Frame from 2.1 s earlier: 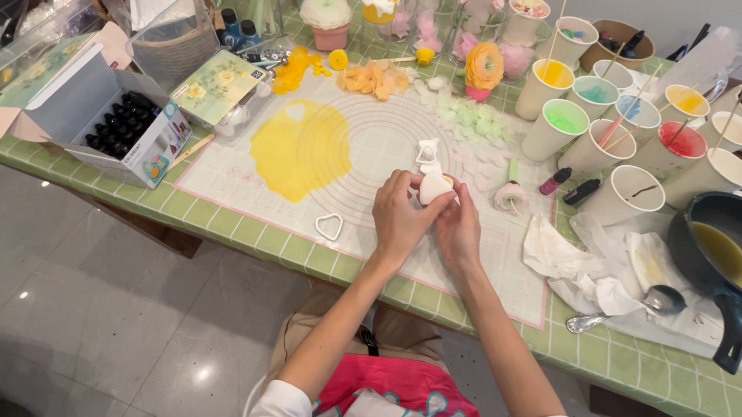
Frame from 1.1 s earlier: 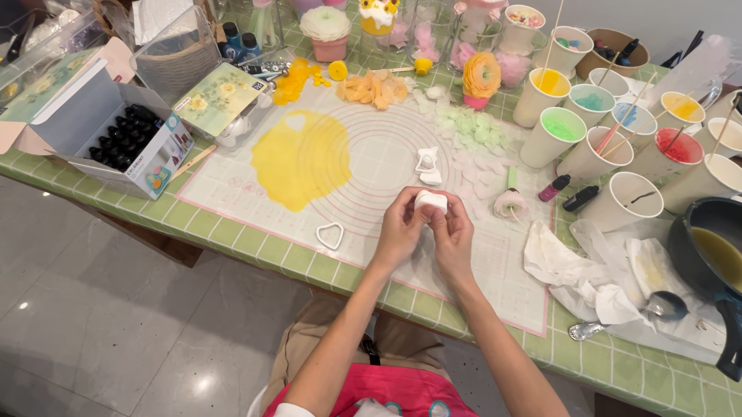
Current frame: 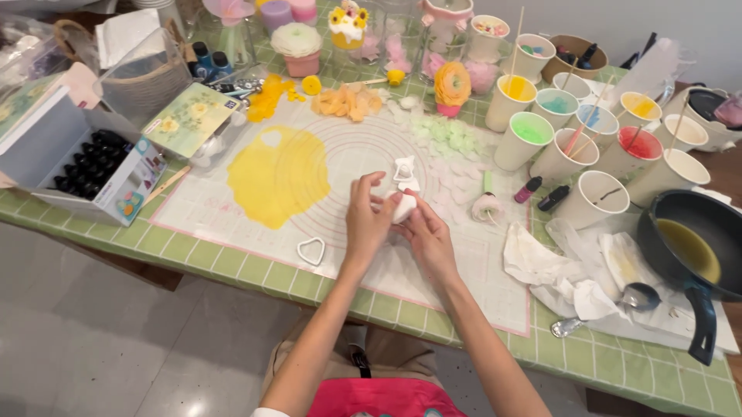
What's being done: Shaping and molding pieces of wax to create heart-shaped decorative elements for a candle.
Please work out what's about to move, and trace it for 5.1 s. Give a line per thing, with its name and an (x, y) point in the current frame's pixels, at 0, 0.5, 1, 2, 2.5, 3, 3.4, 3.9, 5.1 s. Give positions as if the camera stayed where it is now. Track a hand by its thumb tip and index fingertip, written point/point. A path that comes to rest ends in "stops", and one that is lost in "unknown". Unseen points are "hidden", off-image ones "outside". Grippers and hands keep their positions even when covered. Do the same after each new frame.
white heart-shaped outline cutter: (311, 250) (311, 250) (311, 250) (311, 250) (315, 245) (257, 147) stops
white petal mold top half: (402, 207) (383, 197) (380, 206) (372, 236) stops
white petal mold bottom half: (407, 211) (416, 207) (413, 211) (412, 212) (417, 216) (371, 193) (329, 185) (312, 181) hidden
yellow wax heart: hidden (413, 205) (408, 210) (361, 186) stops
left hand: (397, 194)/(384, 176) (390, 193)/(385, 184) (403, 201)/(403, 192) (347, 170)/(351, 170) (323, 264)/(315, 227) (270, 162)/(255, 140) (268, 155)/(256, 139) (267, 158)/(254, 155) (248, 173)/(251, 146)
right hand: (418, 209)/(405, 191) (430, 205)/(413, 192) (428, 207)/(410, 201) (428, 208)/(412, 197) (433, 204)/(415, 200) (366, 161)/(362, 179) (317, 158)/(315, 172) (297, 162)/(292, 163) (277, 171)/(269, 163)

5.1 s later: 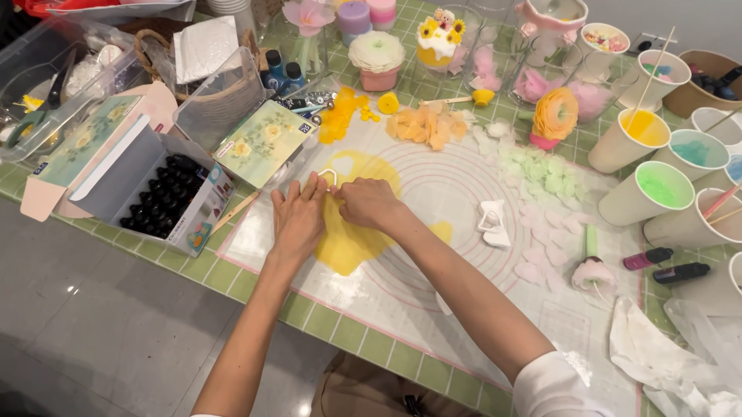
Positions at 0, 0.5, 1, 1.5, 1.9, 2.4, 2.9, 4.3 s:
white heart-shaped outline cutter: (328, 180) (328, 177) (330, 177) (325, 171) (376, 206) (453, 281) (458, 280) (426, 296)
white petal mold bottom half: hidden hidden (384, 224) hidden hidden hidden (490, 311) (505, 312)
yellow wax heart: hidden hidden hidden hidden (375, 206) (414, 240) (455, 275) (478, 266)
left hand: (315, 210)/(320, 181) (328, 191)/(322, 171) (332, 192)/(326, 166) (328, 175)/(328, 163) (376, 204)/(374, 193) (457, 275)/(459, 269) (461, 277)/(457, 270) (415, 267)/(422, 245)
right hand: (345, 209)/(336, 197) (354, 203)/(343, 174) (355, 212)/(352, 184) (351, 219)/(353, 184) (398, 232)/(397, 188) (464, 297)/(460, 268) (475, 284)/(466, 276) (498, 275)/(484, 277)

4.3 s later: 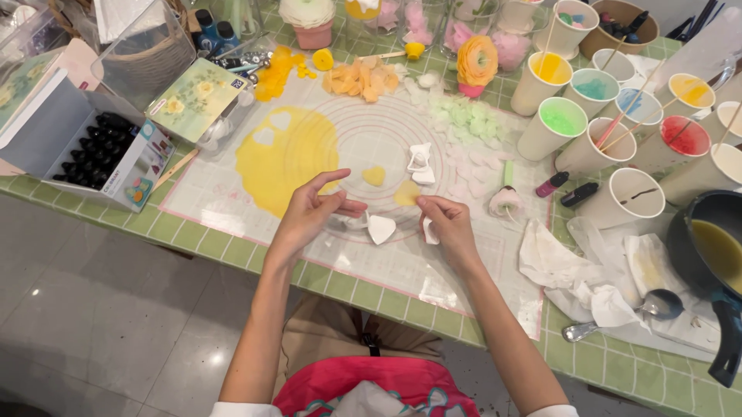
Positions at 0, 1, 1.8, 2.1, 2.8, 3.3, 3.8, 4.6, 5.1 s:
white petal mold top half: (380, 228) (380, 228) (380, 228) (381, 229) (384, 233) (428, 191) (433, 190) (437, 190) (437, 203)
white petal mold bottom half: (430, 232) (421, 209) (415, 204) (414, 203) (430, 195) (443, 189) (440, 194) (438, 196) (438, 208)
yellow wax heart: (406, 193) (405, 191) (414, 202) (413, 201) (432, 194) (445, 188) hidden hidden hidden
left hand: (343, 192)/(351, 174) (394, 189)/(394, 189) (412, 201)/(402, 198) (409, 196)/(402, 197) (385, 253)/(393, 217) (434, 211)/(433, 177) (440, 208)/(440, 177) (442, 205)/(437, 177) (435, 208)/(435, 199)
right hand: (423, 199)/(412, 203) (449, 191)/(417, 186) (426, 204)/(414, 186) (426, 203)/(412, 182) (442, 198)/(434, 178) (444, 196)/(439, 175) (453, 191)/(439, 172) (444, 197)/(435, 181) (441, 212)/(442, 195)

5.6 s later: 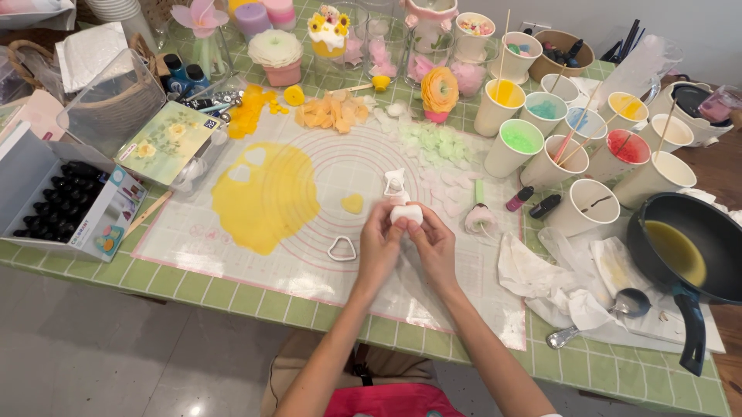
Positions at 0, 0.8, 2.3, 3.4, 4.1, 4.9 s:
white heart-shaped outline cutter: (342, 249) hidden hidden (344, 241) (269, 149) (271, 134)
white petal mold top half: (406, 214) (378, 244) (370, 242) stops
white petal mold bottom half: (407, 219) (406, 218) (400, 223) (411, 210) (382, 210) hidden
yellow wax heart: hidden (406, 215) (398, 224) (347, 195) stops
left hand: (405, 216)/(405, 203) (374, 237)/(373, 230) (389, 218)/(388, 212) (346, 250)/(351, 228) (274, 162)/(275, 136) (278, 157)/(280, 120)
right hand: (411, 224)/(411, 204) (424, 214)/(403, 200) (412, 220)/(396, 206) (429, 202)/(407, 189) (362, 204)/(358, 207) (285, 155)/(281, 132)

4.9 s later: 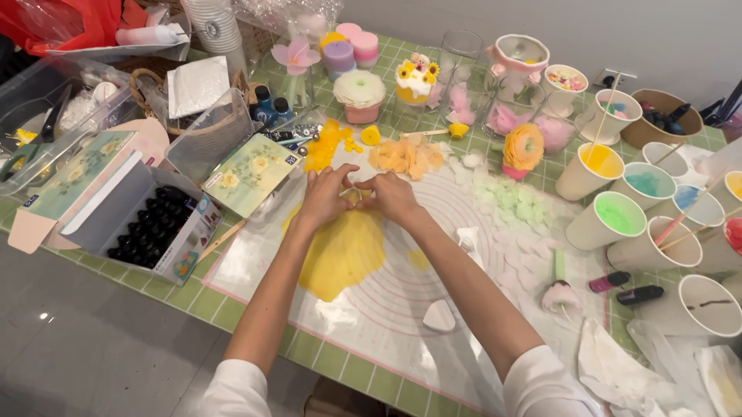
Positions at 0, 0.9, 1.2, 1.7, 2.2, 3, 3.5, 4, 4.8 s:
left hand: (351, 208)/(359, 172) (338, 200)/(344, 195) (347, 200)/(347, 190) (350, 202)/(337, 179) (359, 205)/(347, 192) (357, 203)/(348, 185) (359, 204)/(349, 185) (352, 203)/(350, 181) (358, 206)/(351, 193)
right hand: (359, 206)/(357, 183) (357, 207)/(361, 189) (355, 206)/(360, 190) (354, 203)/(359, 195) (417, 234)/(417, 224) (424, 254)/(421, 246) (428, 258)/(424, 248) (416, 256)/(413, 246) (401, 234)/(399, 225)

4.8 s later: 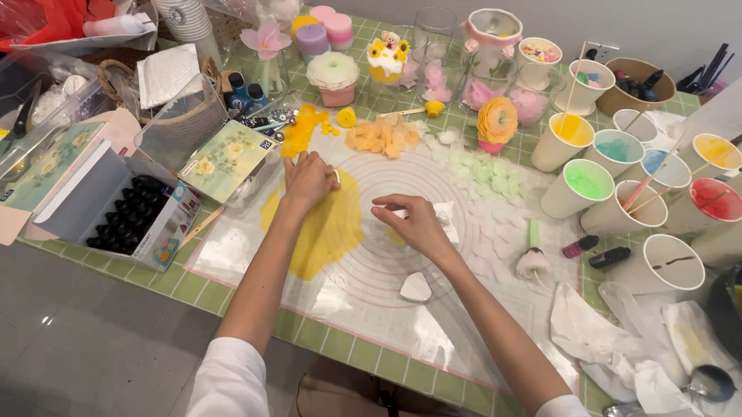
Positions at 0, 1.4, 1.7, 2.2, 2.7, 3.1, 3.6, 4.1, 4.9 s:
white heart-shaped outline cutter: (334, 176) (389, 227) (433, 264) (445, 272) (394, 289) (394, 289) (394, 289) hidden hidden
white petal mold bottom half: hidden (436, 253) (483, 270) (511, 300) (504, 302) (466, 289) (448, 286) (452, 286) (471, 274)
yellow wax heart: hidden (391, 231) (440, 271) (469, 285) (464, 278) (445, 263) (450, 282) (452, 283) (469, 272)
left hand: (338, 188)/(331, 176) (392, 227)/(390, 218) (449, 265)/(446, 262) (465, 270)/(472, 267) (404, 283)/(414, 261) (441, 262)/(438, 262) (448, 275)/(443, 273) (451, 278)/(442, 273) (426, 307)/(435, 281)
right hand: (376, 211)/(375, 203) (407, 256)/(413, 218) (455, 279)/(458, 259) (484, 293)/(480, 288) (483, 288)/(473, 285) (482, 271)/(457, 266) (465, 277)/(439, 267) (470, 277)/(445, 266) (490, 273)/(468, 255)

